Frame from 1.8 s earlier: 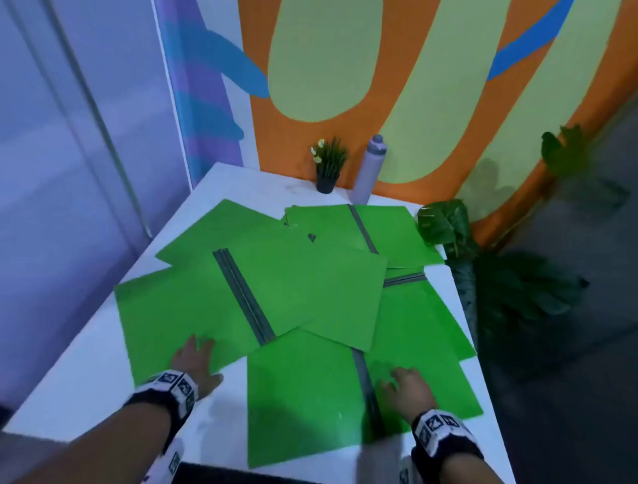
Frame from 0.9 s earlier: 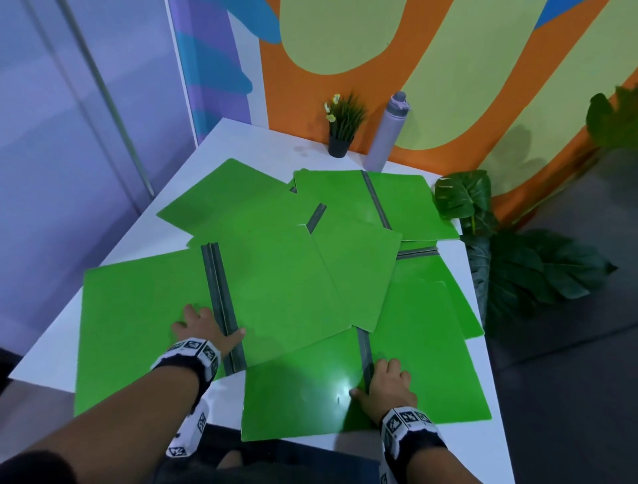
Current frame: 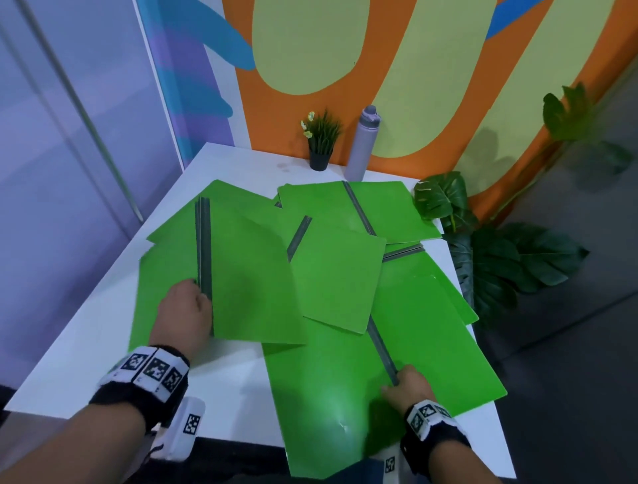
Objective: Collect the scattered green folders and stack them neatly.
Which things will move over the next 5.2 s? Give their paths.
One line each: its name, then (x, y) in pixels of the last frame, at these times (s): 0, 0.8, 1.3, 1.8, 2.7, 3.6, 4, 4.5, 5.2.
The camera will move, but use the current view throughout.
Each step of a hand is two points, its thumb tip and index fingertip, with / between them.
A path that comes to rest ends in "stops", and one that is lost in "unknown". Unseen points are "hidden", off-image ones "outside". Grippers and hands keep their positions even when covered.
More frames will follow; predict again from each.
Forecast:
green folder with grey spine: (214, 274) (285, 306) (234, 292) (213, 308) hidden hidden hidden hidden hidden
green folder with grey spine: (382, 351) (375, 265) (286, 278) (276, 311) (333, 276) (322, 301) (316, 261) (269, 260) (230, 256)
green folder with grey spine: (319, 269) (319, 269) (319, 269) (319, 269) (232, 227) (190, 256) (121, 114) hidden hidden
green folder with grey spine: (419, 264) (419, 264) (419, 264) (419, 264) (419, 264) (419, 264) (419, 264) (419, 264) (373, 265)
left hand: (198, 294)/(199, 307) (232, 333)/(221, 293) (223, 315)/(227, 300) (237, 318)/(216, 317) (229, 302)/(224, 285) (218, 312)/(213, 309) (185, 241)/(185, 241) (214, 256)/(216, 258) (177, 273)/(176, 253)
right hand: (381, 389)/(395, 384) (403, 309)/(400, 285) (286, 296)/(288, 312) (323, 333)/(327, 307) (377, 289)/(391, 276) (367, 313)/(379, 298) (359, 279)/(373, 277) (321, 275)/(324, 264) (315, 279)/(320, 260)

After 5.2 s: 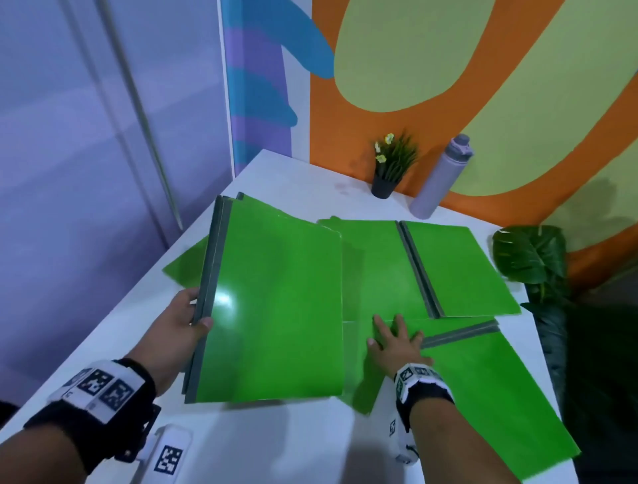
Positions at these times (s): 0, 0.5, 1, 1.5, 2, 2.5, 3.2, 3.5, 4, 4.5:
green folder with grey spine: (274, 304) (306, 350) (364, 391) (366, 374) (342, 314) (296, 366) (299, 346) (285, 334) (263, 344) (210, 350)
green folder with grey spine: (189, 265) (189, 265) (231, 364) (211, 343) (243, 230) hidden hidden hidden hidden hidden
green folder with grey spine: (419, 269) (405, 328) (396, 301) (396, 301) (396, 301) (394, 310) (399, 293) (400, 333) (371, 369) (289, 391)
green folder with grey spine: (469, 364) outside stops
left hand: (209, 318)/(212, 291) (235, 357)/(244, 332) (246, 391)/(224, 357) (201, 337)/(202, 336) (171, 267)/(174, 254) (239, 386)/(228, 349) (239, 375)/(232, 338) (233, 366)/(230, 334) (238, 341)/(232, 348) (214, 366)/(209, 359)
right hand: (368, 340)/(375, 315) (373, 378)/(388, 364) (421, 417)/(442, 400) (424, 400)/(443, 387) (400, 356)/(420, 336) (382, 363)/(384, 356) (424, 344)/(437, 327) (474, 333)/(467, 322) (339, 379)/(342, 379) (327, 418)/(317, 398)

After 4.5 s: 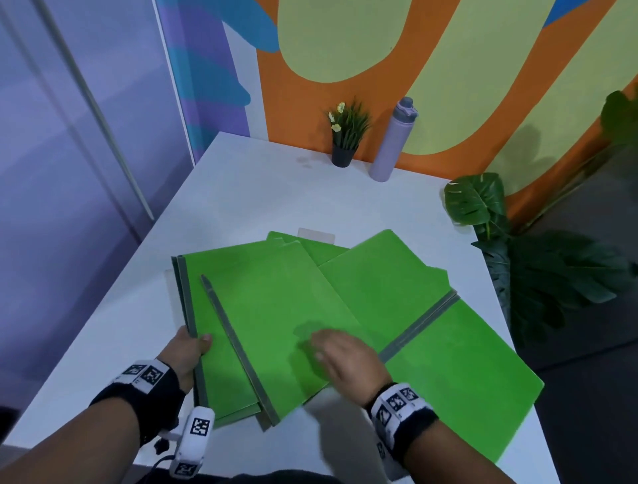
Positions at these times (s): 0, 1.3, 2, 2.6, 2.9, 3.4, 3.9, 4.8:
green folder with grey spine: (284, 324) (260, 236) (317, 329) (355, 312) (356, 312) (345, 318) (359, 294) (268, 286)
green folder with grey spine: (419, 329) (429, 329) (414, 293) (264, 293) (257, 279) (243, 291) (255, 261) hidden
left hand: (211, 337)/(204, 332) (217, 250)/(211, 240) (266, 322)/(249, 310) (225, 332)/(207, 319) (189, 303)/(188, 287) (258, 331)/(240, 326) (220, 280)/(226, 270) (208, 305)/(209, 294)
right hand: (319, 354)/(308, 341) (367, 347)/(364, 329) (373, 315)/(380, 303) (411, 318)/(421, 307) (412, 321)/(415, 308) (402, 324)/(401, 310) (413, 309)/(412, 295) (345, 290)/(337, 278)

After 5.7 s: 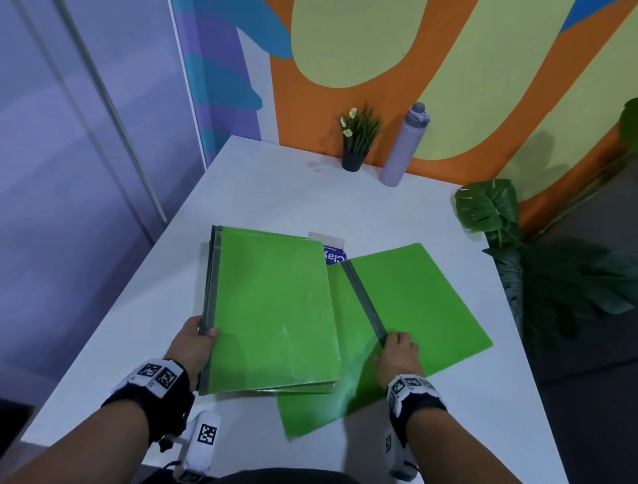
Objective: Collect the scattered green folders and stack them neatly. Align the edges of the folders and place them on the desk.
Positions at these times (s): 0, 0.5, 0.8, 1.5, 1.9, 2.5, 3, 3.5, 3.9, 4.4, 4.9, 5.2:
green folder with grey spine: (271, 311) (277, 324) (281, 322) (263, 311) hidden hidden hidden hidden hidden hidden hidden hidden
green folder with grey spine: (379, 329) (394, 332) (401, 321) (364, 220) (276, 313) (277, 296) (309, 292) (312, 294) (308, 295) (309, 294) (298, 252) (291, 271)
left hand: (212, 330)/(209, 321) (220, 343)/(210, 337) (224, 340)/(214, 334) (227, 352)/(228, 351) (222, 324)/(231, 344) (234, 334)/(228, 308) (263, 312)/(247, 265) (271, 275)/(239, 222) (266, 280)/(247, 242) (265, 301)/(254, 273) (257, 268)/(245, 256) (243, 262)/(237, 270)
right hand: (373, 354)/(389, 340) (419, 364)/(415, 345) (423, 347)/(408, 322) (443, 255)/(423, 225) (314, 328)/(299, 317) (336, 312)/(357, 277) (367, 301)/(386, 259) (381, 272)/(425, 218) (379, 267)/(396, 233) (369, 298)/(373, 293) (366, 287)/(364, 273) (359, 297)/(355, 278)

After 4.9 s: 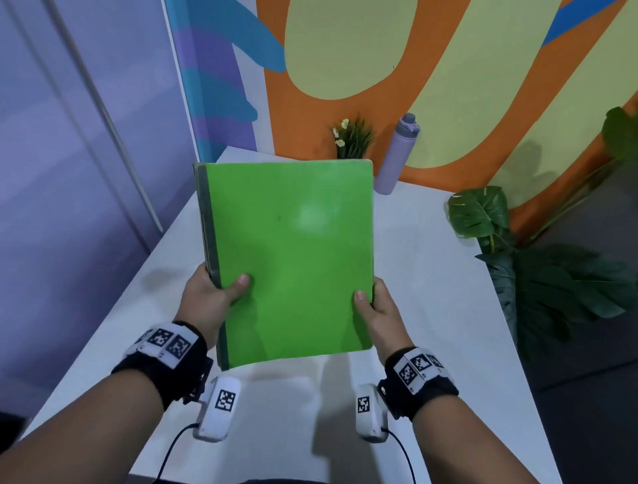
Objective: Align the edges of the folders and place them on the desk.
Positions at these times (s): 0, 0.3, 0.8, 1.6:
green folder with grey spine: (289, 259) (283, 279) (270, 249) (246, 234)
left hand: (249, 276)/(238, 264) (236, 270)/(231, 278) (251, 296)/(250, 289) (230, 265)/(224, 270)
right hand: (357, 293)/(356, 280) (351, 303)/(347, 285) (324, 285)/(319, 277) (348, 363)/(341, 335)

